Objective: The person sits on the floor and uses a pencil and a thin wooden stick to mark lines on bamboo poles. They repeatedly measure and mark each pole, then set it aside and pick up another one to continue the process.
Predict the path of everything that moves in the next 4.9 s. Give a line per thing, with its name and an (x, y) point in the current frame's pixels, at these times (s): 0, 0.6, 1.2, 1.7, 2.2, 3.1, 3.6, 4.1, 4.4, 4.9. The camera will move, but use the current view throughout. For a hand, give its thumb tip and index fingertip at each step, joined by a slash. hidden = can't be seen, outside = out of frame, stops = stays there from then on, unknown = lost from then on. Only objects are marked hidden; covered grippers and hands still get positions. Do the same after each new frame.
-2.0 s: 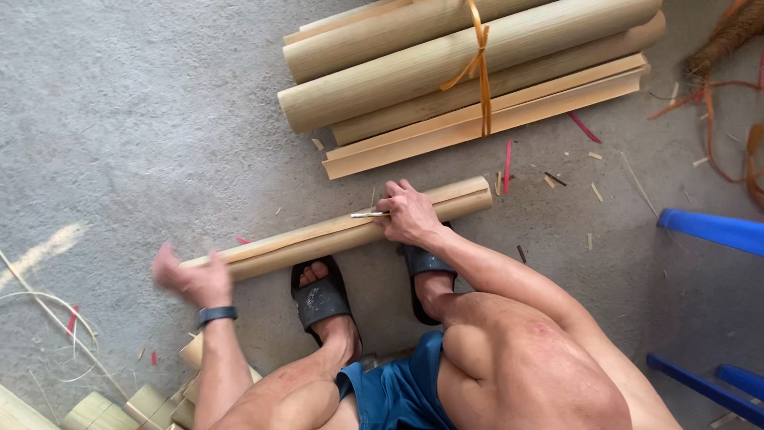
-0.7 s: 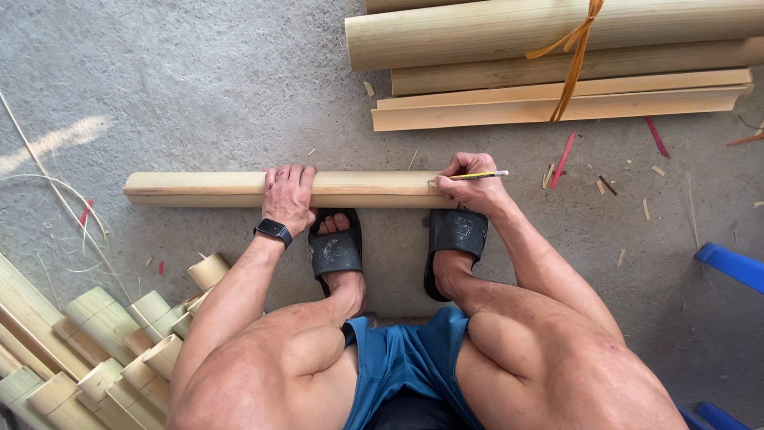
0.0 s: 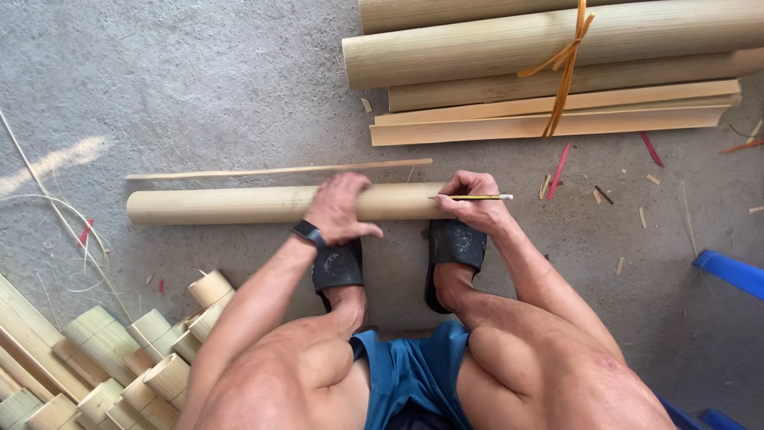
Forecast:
yellow and black pencil: (473, 197) (474, 190) (477, 190) (477, 187) (478, 186) (478, 186) (479, 186) (478, 185) (477, 190) (491, 190)
pale bamboo pole: (298, 204) (300, 207) (303, 205) (304, 207) (304, 206) (304, 208) (303, 207) (298, 205) (298, 202) (275, 226)
left hand: (373, 220)/(364, 182) (375, 221)/(375, 187) (376, 221)/(372, 185) (375, 220)/(376, 188) (376, 224)/(377, 188) (379, 222)/(379, 188) (378, 223)/(379, 185) stops

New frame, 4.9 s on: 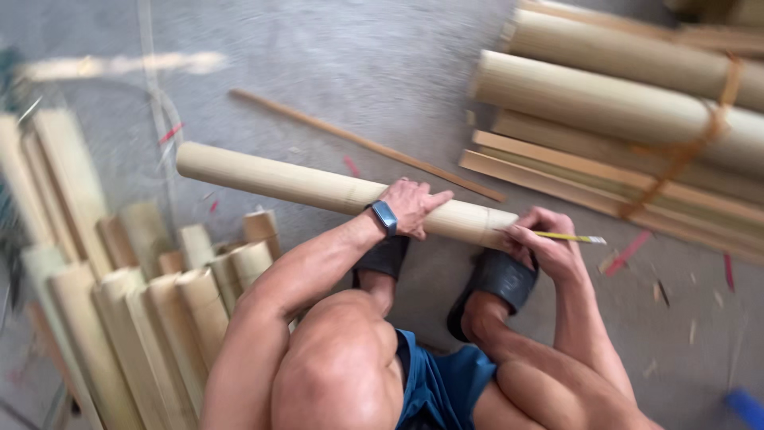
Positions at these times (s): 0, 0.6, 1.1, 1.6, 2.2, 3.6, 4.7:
yellow and black pencil: (561, 236) (518, 260) (525, 252) (510, 233) (543, 257) (489, 230) (456, 215)
thin wooden measuring stick: (365, 143) (365, 143) (365, 143) (377, 166) (558, 238) (455, 223) (434, 228)
pale bamboo pole: (349, 195) (106, 414) (65, 378) stops
pale bamboo pole: (639, 113) (639, 113) (639, 113) (639, 113) (650, 134) (454, 216) (454, 215)
left hand: (425, 238)/(452, 190) (146, 343)/(88, 335) (203, 216)/(182, 195) (372, 165)/(371, 160) (542, 148)/(588, 89) (304, 149)/(283, 143) (310, 141)/(295, 119)
right hand: (514, 228)/(517, 233) (474, 255)/(477, 258) (499, 231)/(490, 243) (504, 233)/(514, 216) (542, 262)/(557, 240) (480, 235)/(479, 218) (452, 220)/(452, 206)

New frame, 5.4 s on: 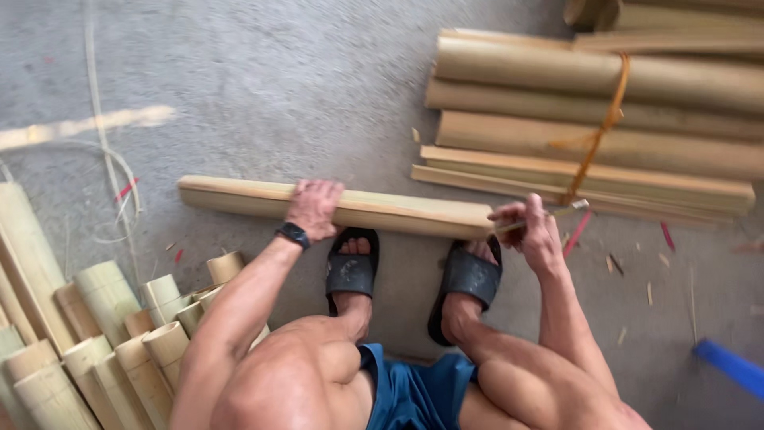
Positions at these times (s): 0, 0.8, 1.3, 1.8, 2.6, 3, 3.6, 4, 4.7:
yellow and black pencil: (540, 216) (496, 211) (500, 217) (503, 219) (503, 219) (505, 218) (504, 220) stops
thin wooden measuring stick: (337, 201) (324, 200) (326, 149) stops
left hand: (331, 223)/(339, 187) (330, 224)/(335, 188) (367, 186)/(364, 176) (399, 236)/(410, 201) (401, 231)/(408, 198) (406, 232)/(411, 198) (408, 235)/(413, 200) (405, 236)/(412, 197) (405, 239)/(407, 203)
right hand: (527, 201)/(495, 217) (464, 210)/(471, 213) (467, 210)/(472, 213) (473, 218)/(478, 219) (473, 220)/(475, 221) (470, 217)/(476, 221) (471, 222)/(476, 225) stops

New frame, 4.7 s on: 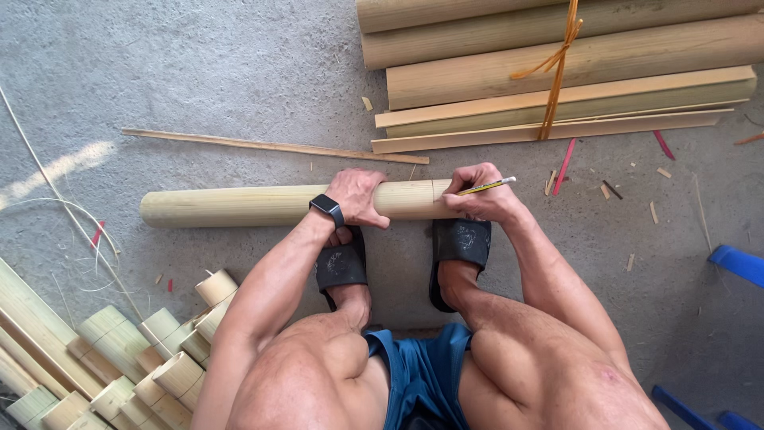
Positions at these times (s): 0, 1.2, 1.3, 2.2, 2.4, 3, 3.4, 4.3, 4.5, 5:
yellow and black pencil: (479, 189) (486, 182) (496, 184) (444, 196) (466, 188) (516, 173) (517, 162) (390, 166) (387, 168) (436, 145)
thin wooden measuring stick: (276, 146) (276, 146) (276, 146) (276, 146) (276, 146) (276, 146) (276, 146) (276, 146) (270, 142) (342, 142)
pale bamboo pole: (309, 204) (301, 206) (294, 213) outside outside hidden hidden hidden hidden hidden
tan bamboo pole: (571, 66) (571, 66) (571, 66) (571, 66) (571, 66) (598, 71) (539, 81) (395, 198) (394, 201) (398, 193)
left hand: (385, 222)/(381, 183) (389, 224)/(403, 171) (385, 219)/(405, 169) (166, 376)/(99, 397) (226, 239)/(193, 215) (446, 139)/(425, 78) (389, 145)/(378, 108) (263, 222)/(240, 185) (260, 219)/(223, 192) (235, 184)/(222, 175)
right hand: (447, 195)/(451, 197) (449, 179)/(454, 181) (454, 176)/(456, 177) (405, 190)/(410, 197) (443, 165)/(429, 183) (500, 162)/(486, 173) (502, 155)/(489, 167) (404, 184)/(412, 165) (407, 185)/(413, 170) (465, 154)/(443, 135)

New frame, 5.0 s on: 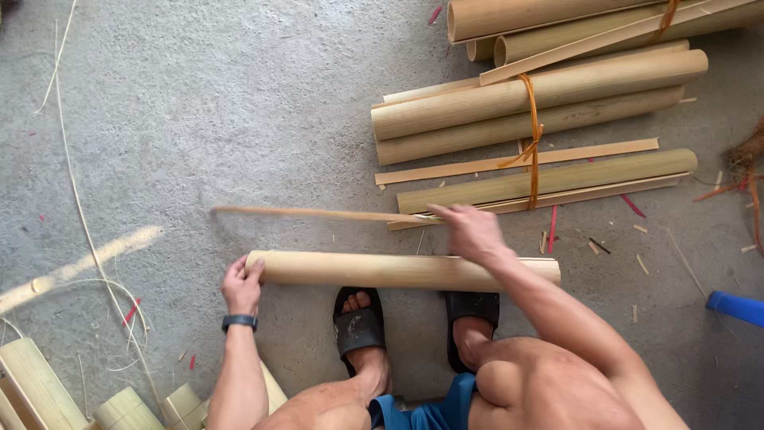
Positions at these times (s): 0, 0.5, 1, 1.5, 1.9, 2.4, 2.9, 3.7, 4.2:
yellow and black pencil: (427, 216) (507, 269) (454, 254) (431, 253) (431, 251) (488, 246) (465, 250) (467, 248) (464, 236)
thin wooden measuring stick: (352, 215) (391, 253) (395, 250) (391, 252) (393, 252) (329, 264) (307, 272) (305, 274) (334, 256)
tan bamboo pole: (402, 271) (395, 264) (394, 263) (391, 265) (392, 261) (326, 272) (317, 280) (314, 279) (319, 270)
left hand: (260, 262)/(249, 256) (260, 251)/(240, 248) (247, 251)/(246, 253) (244, 250)/(242, 254) (399, 267)/(386, 229) (330, 287)/(336, 249) (319, 293)/(321, 257) (330, 297)/(322, 251) (289, 327)/(272, 285)
right hand: (451, 222)/(432, 208) (512, 273)/(496, 258) (453, 260)/(449, 251) (431, 259)/(426, 249) (430, 257)/(431, 248) (489, 229)/(473, 234) (435, 255)/(441, 257) (434, 255)/(442, 257) (437, 244)/(444, 246)

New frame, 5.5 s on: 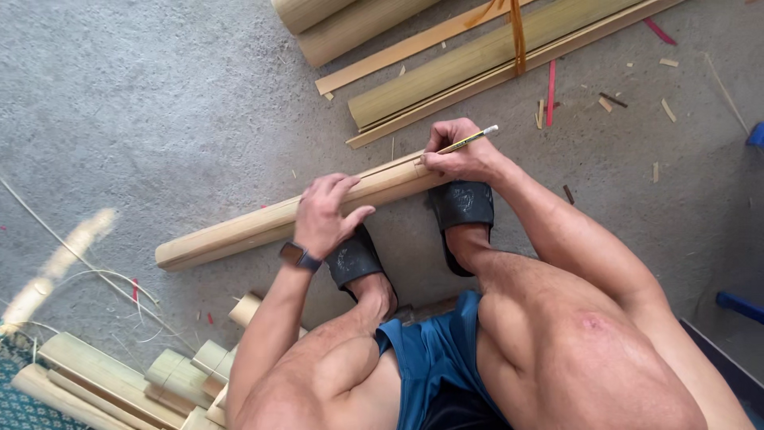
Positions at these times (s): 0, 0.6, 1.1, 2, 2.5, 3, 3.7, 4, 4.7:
thin wooden measuring stick: (292, 217) (273, 143) stops
left hand: (371, 209)/(356, 179) (377, 204)/(361, 166) (377, 204)/(366, 167) (377, 209)/(367, 163) (378, 204)/(369, 163) (379, 207)/(375, 170) (381, 211)/(370, 164) (378, 203)/(370, 164) (383, 203)/(377, 161)

